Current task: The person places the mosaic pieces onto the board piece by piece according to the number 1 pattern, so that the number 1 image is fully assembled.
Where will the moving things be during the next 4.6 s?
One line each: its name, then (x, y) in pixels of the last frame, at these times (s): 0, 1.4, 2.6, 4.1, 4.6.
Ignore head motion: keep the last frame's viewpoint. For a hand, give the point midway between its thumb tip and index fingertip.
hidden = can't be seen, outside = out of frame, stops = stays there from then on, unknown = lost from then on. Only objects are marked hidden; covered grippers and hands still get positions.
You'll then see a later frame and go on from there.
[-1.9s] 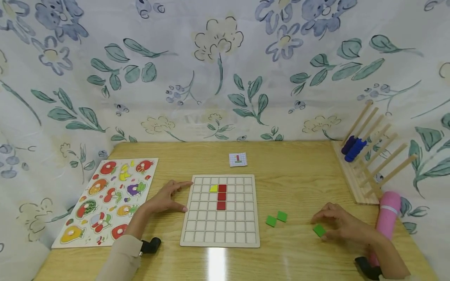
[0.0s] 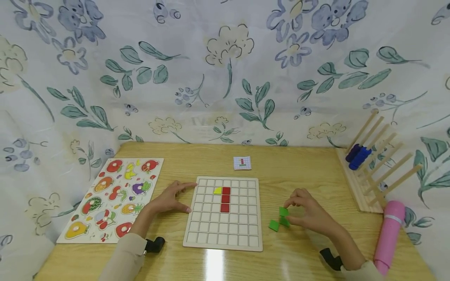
green square mosaic tile: (283, 212) (244, 212) (222, 215) (215, 216) (215, 216)
right hand: (278, 215) (240, 216) (218, 218) (214, 217) (233, 212)

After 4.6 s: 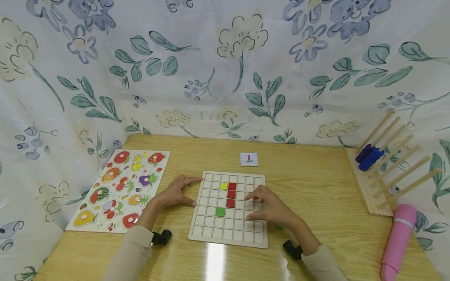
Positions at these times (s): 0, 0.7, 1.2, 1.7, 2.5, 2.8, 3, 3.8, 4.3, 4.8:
green square mosaic tile: (291, 220) (291, 220) (291, 220) (291, 220) (292, 219) (292, 218) (292, 218) (289, 216) (283, 215) (274, 213)
right hand: (240, 209) (262, 208) (273, 208) (281, 213) (285, 220) (286, 220) (286, 221) (284, 220) (277, 217) (268, 216)

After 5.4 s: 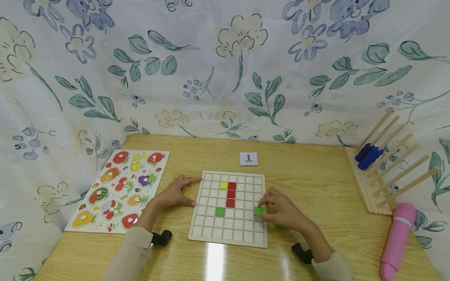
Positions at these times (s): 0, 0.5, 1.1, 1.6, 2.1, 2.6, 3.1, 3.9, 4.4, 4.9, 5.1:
green square mosaic tile: (259, 211) (251, 211) (240, 210) (233, 210) (230, 208) (230, 210) stops
right hand: (253, 214) (245, 214) (234, 213) (227, 213) (226, 212) (225, 214) (225, 214) (236, 212) (252, 212) (264, 216) (268, 219)

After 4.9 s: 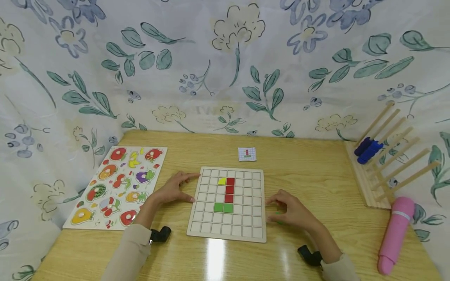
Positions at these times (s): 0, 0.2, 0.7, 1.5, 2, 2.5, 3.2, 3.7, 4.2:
green square mosaic tile: (278, 215) (278, 215) (279, 217) (279, 215) (274, 209) (265, 207) (248, 206) (240, 207) (234, 206)
right hand: (262, 212) (266, 215) (271, 220) (274, 218) (270, 212) (261, 210) (244, 209) (236, 209) (231, 209)

